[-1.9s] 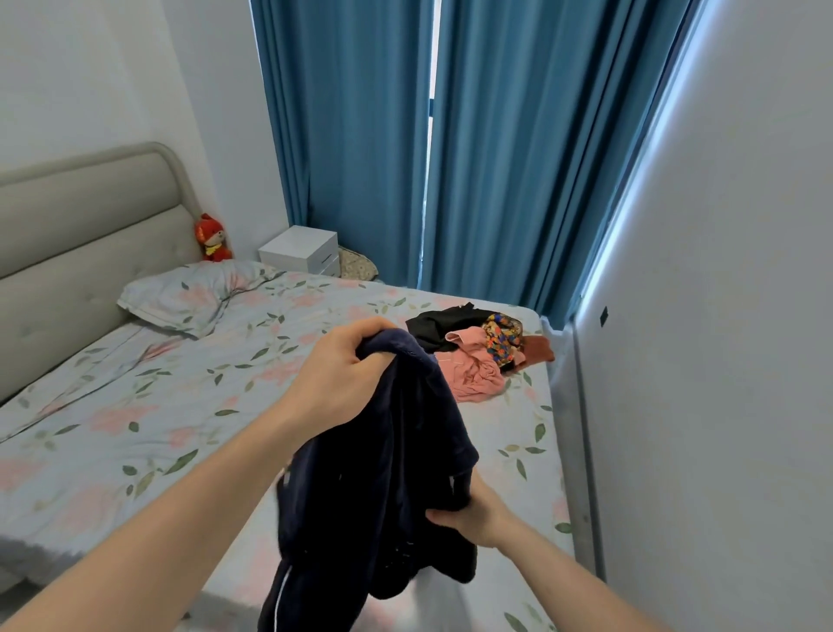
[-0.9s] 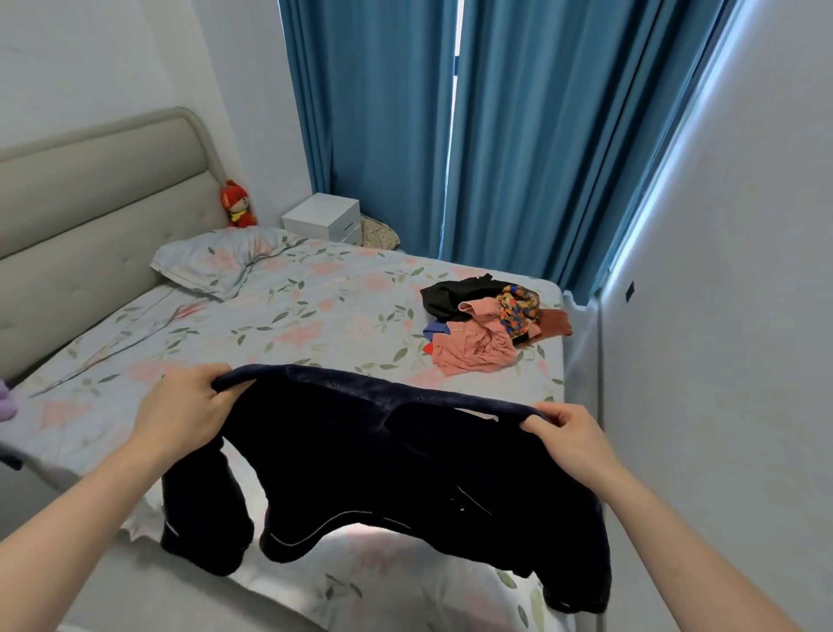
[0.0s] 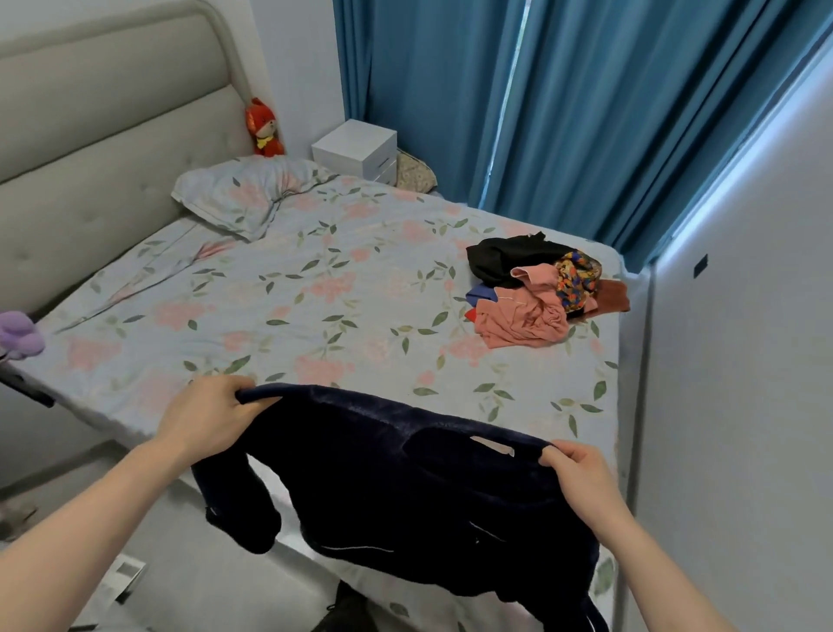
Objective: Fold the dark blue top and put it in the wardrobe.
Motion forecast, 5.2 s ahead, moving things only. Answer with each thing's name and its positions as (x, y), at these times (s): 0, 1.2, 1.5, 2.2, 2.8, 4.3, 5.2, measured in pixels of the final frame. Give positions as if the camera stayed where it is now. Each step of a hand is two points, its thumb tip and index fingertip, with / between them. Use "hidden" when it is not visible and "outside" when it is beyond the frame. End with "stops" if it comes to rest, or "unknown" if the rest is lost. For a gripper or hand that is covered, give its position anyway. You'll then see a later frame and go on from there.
dark blue velvet top: (410, 489) (422, 382) (422, 414) (430, 411) (423, 423) (411, 425) (414, 415)
left hand: (275, 393)/(235, 416) (378, 303)/(367, 285) (414, 414)/(405, 379) (432, 431)/(404, 386) (424, 463)/(433, 434) (367, 498)/(372, 448) (360, 360)/(360, 356)
right hand: (542, 460)/(555, 478) (496, 321)/(508, 313) (483, 439)/(515, 426) (484, 443)/(528, 442) (520, 476)/(531, 459) (411, 468)/(456, 437) (401, 464)/(457, 442)

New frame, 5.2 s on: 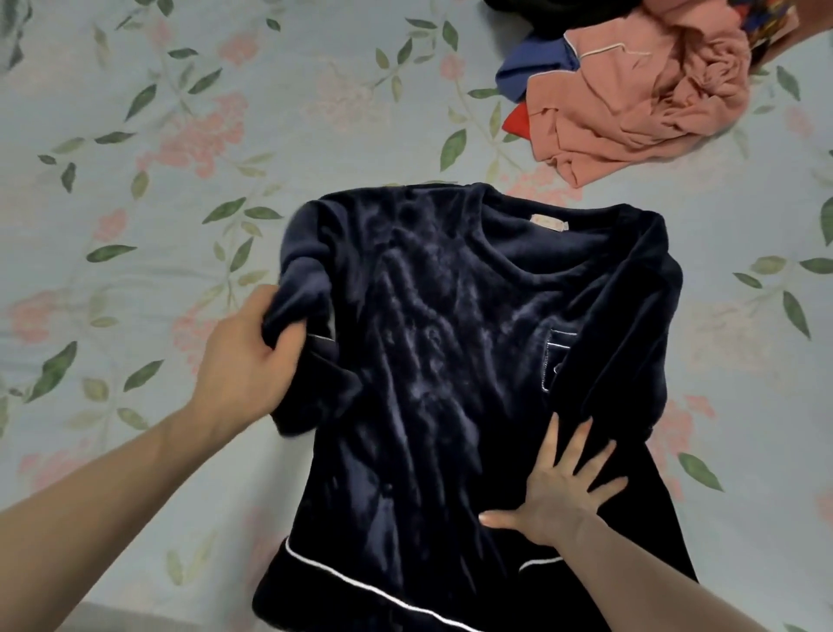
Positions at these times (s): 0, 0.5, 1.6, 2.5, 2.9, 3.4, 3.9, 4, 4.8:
dark blue velvet top: (475, 410) (485, 431) (491, 413) (498, 444) (492, 453) (504, 463) (505, 465) (511, 467) (520, 361)
left hand: (295, 318)/(293, 307) (458, 560)/(464, 470) (480, 478)/(448, 410) (473, 613)/(455, 553) (523, 580)/(510, 528) (365, 562)/(316, 534) (368, 602)/(362, 600) (367, 595)/(370, 593) (387, 282)/(348, 275)
right hand: (469, 506)/(573, 420) (472, 520)/(565, 417) (529, 497)/(552, 443) (556, 612)/(582, 545) (568, 598)/(583, 543) (640, 621)/(692, 562) outside outside (696, 333)/(729, 338)

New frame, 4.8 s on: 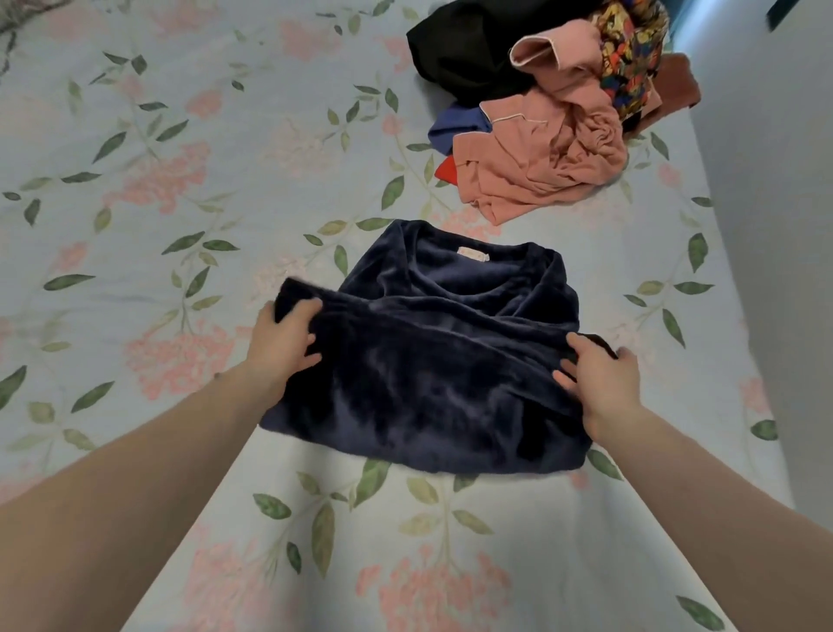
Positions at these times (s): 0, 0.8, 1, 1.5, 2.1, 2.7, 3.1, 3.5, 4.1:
dark blue velvet top: (436, 362) (441, 352) (439, 347) (438, 348) (453, 353) (446, 361) (443, 364) (441, 404) (438, 395)
left hand: (320, 297)/(291, 293) (420, 341)/(374, 296) (422, 334)/(372, 295) (418, 334)/(371, 293) (418, 320)/(386, 334) (407, 240)/(403, 243) (322, 349)/(352, 339) (327, 444)/(341, 431) (328, 348)/(325, 350)
right hand: (570, 334)/(603, 341) (518, 343)/(530, 356) (520, 342)/(533, 358) (518, 338)/(532, 344) (531, 330)/(552, 354) (525, 267)/(530, 266) (606, 380)/(572, 363) (550, 471)/(538, 450) (557, 399)/(560, 391)

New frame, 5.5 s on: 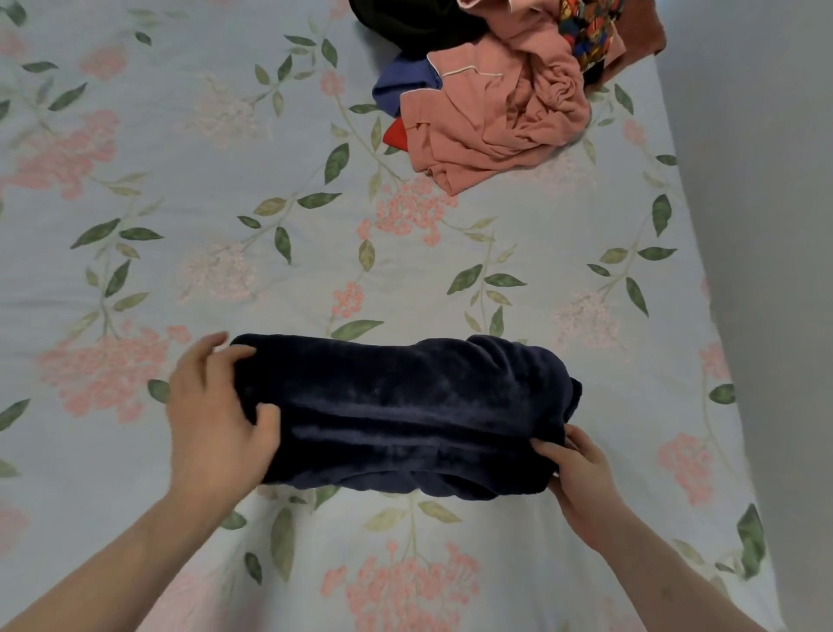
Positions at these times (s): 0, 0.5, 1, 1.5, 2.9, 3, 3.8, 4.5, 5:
dark blue velvet top: (406, 414) (398, 423) (388, 417) (397, 419) (405, 426) (398, 421) (289, 408) (283, 416) (291, 404)
left hand: (269, 409)/(250, 359) (383, 488)/(400, 475) (471, 474)/(503, 399) (480, 482)/(511, 415) (403, 457)/(395, 389) (397, 445)/(401, 382) (242, 399)/(220, 377) (244, 381)/(230, 358) (256, 386)/(239, 373)
right hand: (533, 447)/(537, 438) (550, 449)/(541, 444) (533, 451)/(536, 413) (547, 392)/(581, 376) (508, 424)/(506, 388) (500, 424)/(498, 373) (297, 426)/(267, 366) (291, 400)/(341, 336) (305, 393)/(356, 349)

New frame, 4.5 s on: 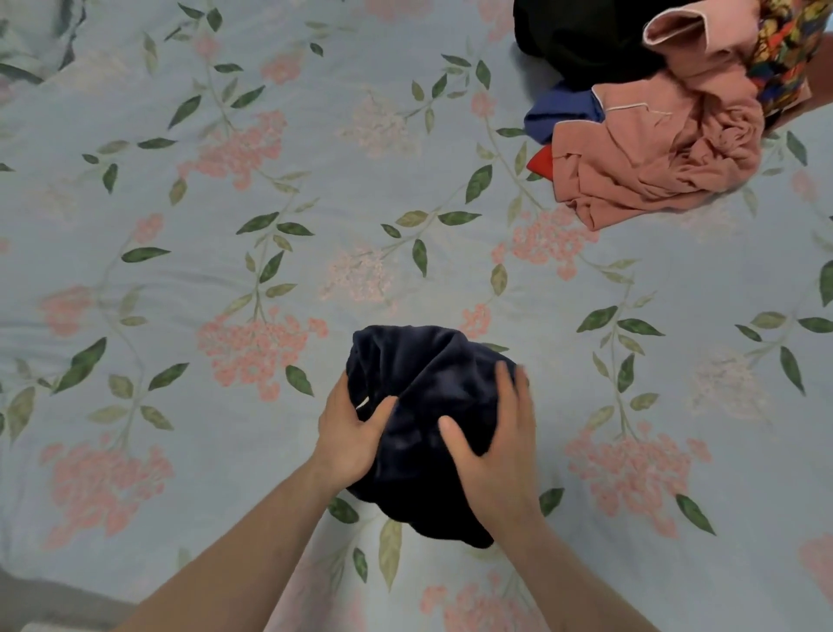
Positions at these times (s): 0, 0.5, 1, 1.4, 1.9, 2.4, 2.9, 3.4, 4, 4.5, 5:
dark blue velvet top: (432, 430) (420, 411) (421, 411) (439, 472) hidden hidden hidden hidden hidden hidden hidden
left hand: (402, 390)/(379, 362) (388, 390)/(372, 373) (389, 382)/(372, 368) (403, 419)/(375, 413) unknown
right hand: (447, 417)/(497, 363) (443, 409)/(490, 373) (451, 406)/(486, 374) (479, 432)/(491, 417) unknown

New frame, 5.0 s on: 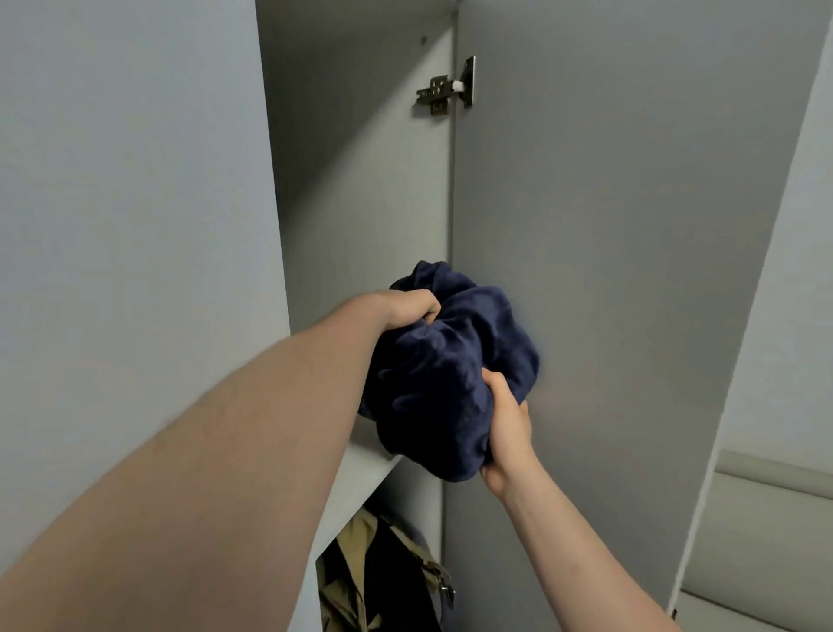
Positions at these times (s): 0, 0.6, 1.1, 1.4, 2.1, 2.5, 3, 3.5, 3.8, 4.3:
dark blue velvet top: (446, 371) (381, 359) (379, 354) (363, 346) (321, 333) (296, 332) (290, 331) (311, 337) (332, 343) (332, 343)
left hand: (429, 325)/(425, 326) (351, 327)/(358, 317) (346, 320)/(346, 312) (367, 287)/(354, 271) (330, 173)/(334, 119) (297, 173)/(286, 129) (288, 172)/(288, 141) (361, 307)/(398, 279) (407, 407)/(430, 377) (513, 482)/(539, 461)
right hand: (471, 375)/(480, 374) (408, 340)/(433, 332) (377, 356)/(383, 330) (346, 352)/(353, 331) (291, 359)/(303, 320) (263, 346)/(276, 315) (257, 349)/(271, 312) (329, 362)/(329, 325) (439, 415)/(442, 371) (618, 538)/(607, 506)

